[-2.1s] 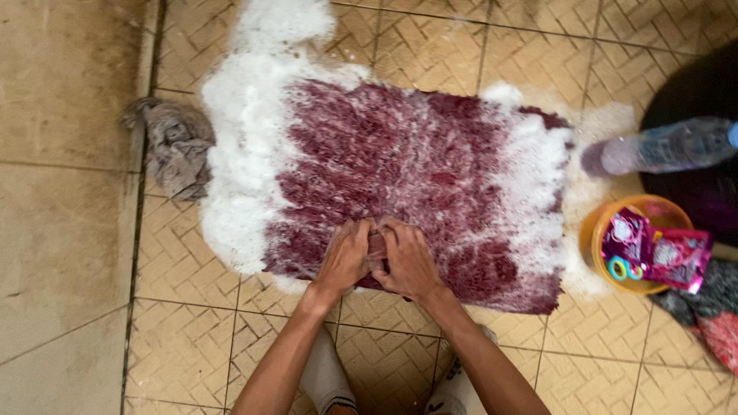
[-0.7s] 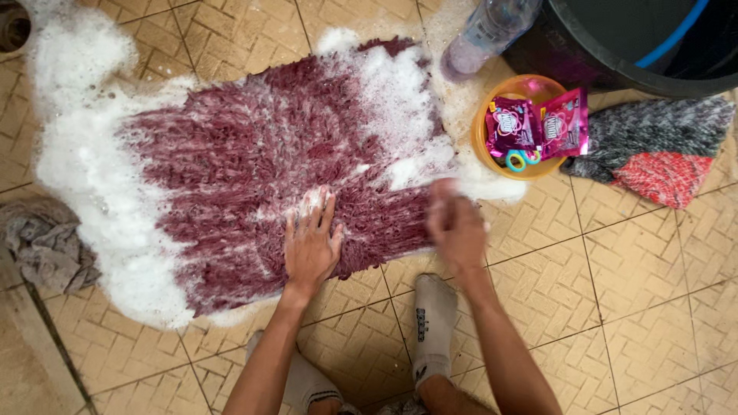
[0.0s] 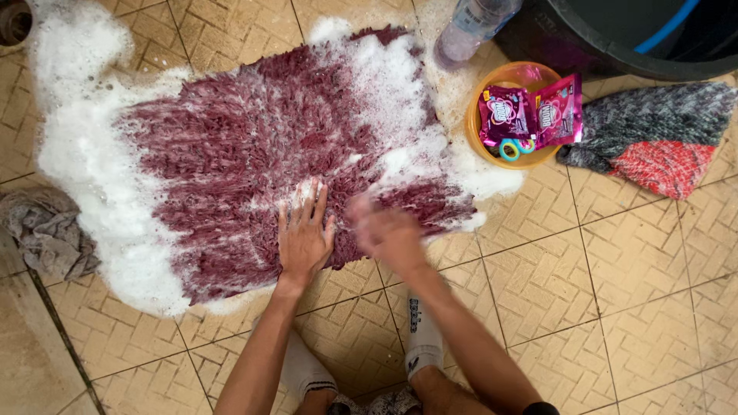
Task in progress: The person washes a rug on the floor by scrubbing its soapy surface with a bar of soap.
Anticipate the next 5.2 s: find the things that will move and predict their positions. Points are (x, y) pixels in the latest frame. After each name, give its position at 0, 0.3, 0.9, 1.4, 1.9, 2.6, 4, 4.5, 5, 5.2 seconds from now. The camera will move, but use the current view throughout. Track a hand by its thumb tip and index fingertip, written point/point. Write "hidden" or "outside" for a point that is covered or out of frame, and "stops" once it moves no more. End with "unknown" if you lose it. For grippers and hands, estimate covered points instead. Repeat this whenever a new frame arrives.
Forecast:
pink bar of soap: (364, 217) (446, 184) (445, 159) (401, 163) (384, 161) (434, 111) (315, 100) (377, 60) (407, 34) (317, 75)
left hand: (334, 216)/(323, 185) (334, 217)/(324, 187) (335, 219)/(325, 187) (322, 193)/(312, 161) (330, 174)/(322, 142) (329, 177)/(320, 145) (328, 147)/(303, 120) (324, 141)/(298, 111) (323, 137)/(290, 105) (323, 140)/(291, 108)
right hand: (365, 224)/(365, 220) (434, 194)/(444, 191) (452, 161)/(435, 168) (397, 172)/(395, 174) (375, 167)/(388, 170) (419, 119)/(436, 92) (314, 112)/(312, 108) (368, 56)/(372, 32) (387, 34)/(402, 4) (319, 85)/(319, 64)

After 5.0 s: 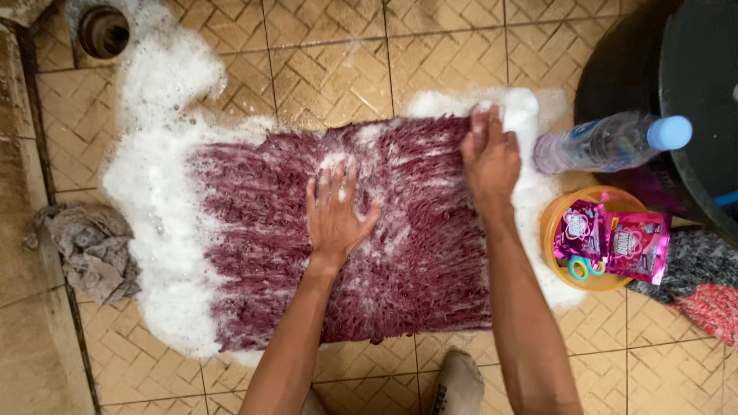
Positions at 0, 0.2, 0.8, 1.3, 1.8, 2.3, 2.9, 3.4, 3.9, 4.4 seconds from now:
pink bar of soap: (484, 126) (386, 143) (436, 133) (483, 127) (490, 141) (412, 144) (421, 156) (395, 181) (403, 161) (487, 128)
right hand: (465, 123)/(484, 98) (386, 153)/(391, 133) (429, 134)/(440, 99) (467, 126)/(507, 108) (502, 128)/(501, 143) (407, 149)/(425, 136) (420, 157)/(426, 152) (393, 195)/(416, 177) (399, 166)/(424, 155) (487, 126)/(503, 122)

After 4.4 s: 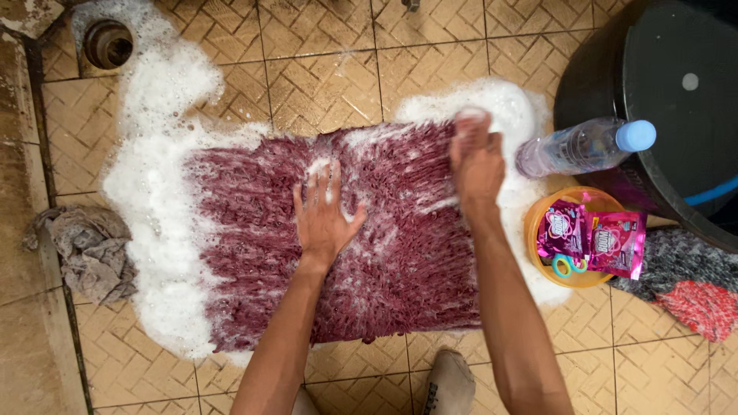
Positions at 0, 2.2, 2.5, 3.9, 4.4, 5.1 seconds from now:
pink bar of soap: (472, 130) (397, 176) (471, 148) (434, 193) (472, 181) (452, 208)
left hand: (366, 201)/(336, 165) (366, 204)/(336, 166) (363, 202)/(338, 167) (369, 227)/(359, 190) (367, 226)/(358, 191) (366, 236)/(358, 202)
right hand: (471, 128)/(487, 124) (404, 180)/(418, 161) (464, 155)/(483, 138) (427, 194)/(441, 189) (457, 192)/(482, 176) (444, 210)/(450, 212)

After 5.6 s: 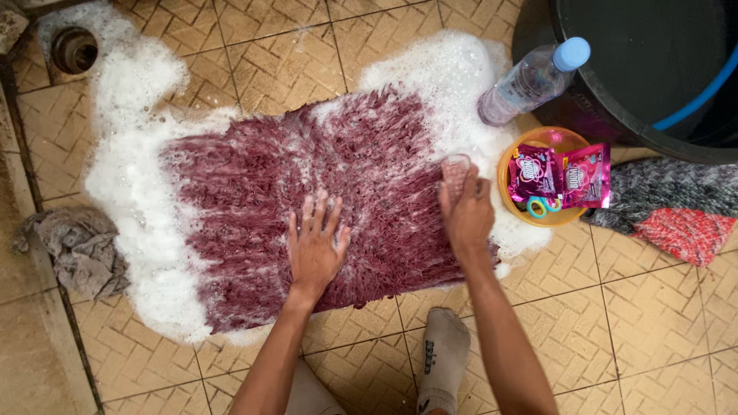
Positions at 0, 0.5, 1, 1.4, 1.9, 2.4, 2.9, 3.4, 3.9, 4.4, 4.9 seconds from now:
pink bar of soap: (457, 176) (428, 200) (374, 233) (421, 211) (453, 210) (432, 222) (391, 242) (381, 255) (427, 233) (459, 229) (488, 236)
left hand: (347, 229)/(338, 198) (360, 242)/(341, 208) (359, 241)/(340, 208) (359, 240)/(341, 207) (359, 241)/(340, 207) (356, 240)/(339, 208) (355, 239)/(338, 208) (354, 244)/(368, 219) (378, 254)/(367, 218) stops
right hand: (439, 188)/(462, 171) (419, 201)/(428, 188) (374, 235)/(389, 212) (410, 216)/(428, 205) (436, 216)/(459, 205) (418, 226)/(434, 220) (387, 248)/(393, 236) (382, 258)/(395, 243) (416, 236)/(430, 227) (447, 230)/(459, 229) (472, 237)/(484, 242)

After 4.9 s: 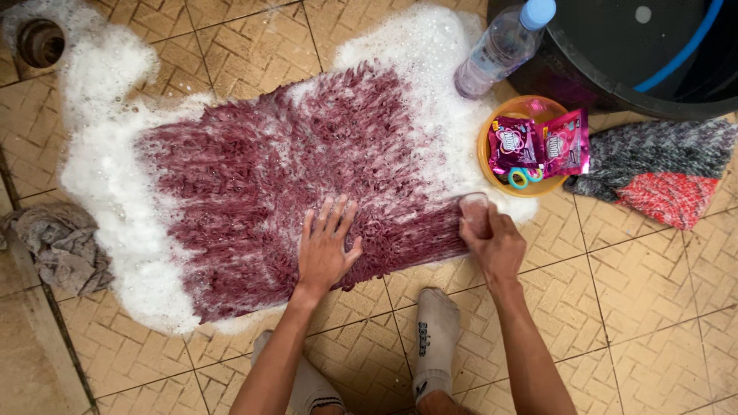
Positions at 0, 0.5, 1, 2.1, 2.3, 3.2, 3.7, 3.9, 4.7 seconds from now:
pink bar of soap: (476, 214) (461, 224) (416, 226) (385, 244) (466, 212) (404, 235) (466, 208) (380, 234) (430, 186)
left hand: (361, 237)/(353, 201) (361, 238)/(354, 203) (361, 236)/(351, 202) (356, 233)/(353, 203) (354, 232)/(352, 202) (355, 233)/(351, 203) (355, 232)/(350, 201) (354, 234)/(351, 203) (349, 210)/(341, 180)
right hand: (460, 216)/(472, 220) (449, 226)/(455, 230) (415, 232)/(416, 225) (385, 244)/(388, 234) (448, 217)/(461, 215) (397, 240)/(400, 239) (451, 212)/(468, 212) (384, 233)/(387, 234) (411, 186)/(420, 195)

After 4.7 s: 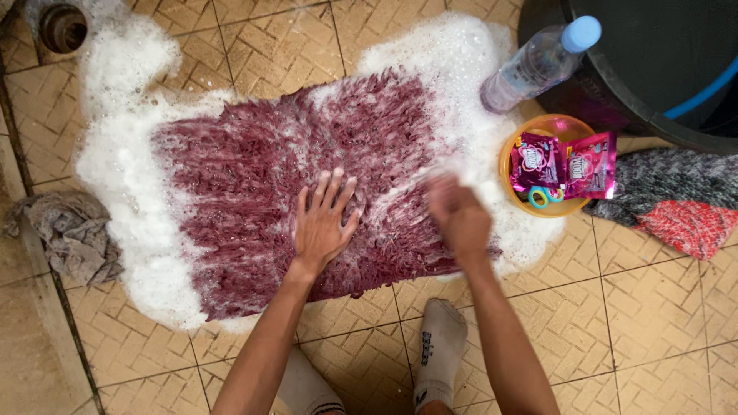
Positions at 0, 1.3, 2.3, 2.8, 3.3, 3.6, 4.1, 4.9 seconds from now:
pink bar of soap: (444, 193) (423, 162) (442, 123) (420, 120) (400, 123) (384, 119) (430, 78) (360, 112)
left hand: (359, 211)/(354, 180) (359, 205)/(349, 174) (355, 186)/(340, 153) (357, 185)/(339, 151) (350, 159)/(337, 130) (353, 159)/(337, 129) stops
right hand: (425, 192)/(433, 201) (412, 167)/(424, 154) (423, 133)/(440, 124) (405, 127)/(415, 126) (393, 135)/(410, 113) (373, 128)/(385, 116) (417, 84)/(432, 72) (366, 109)/(377, 101)

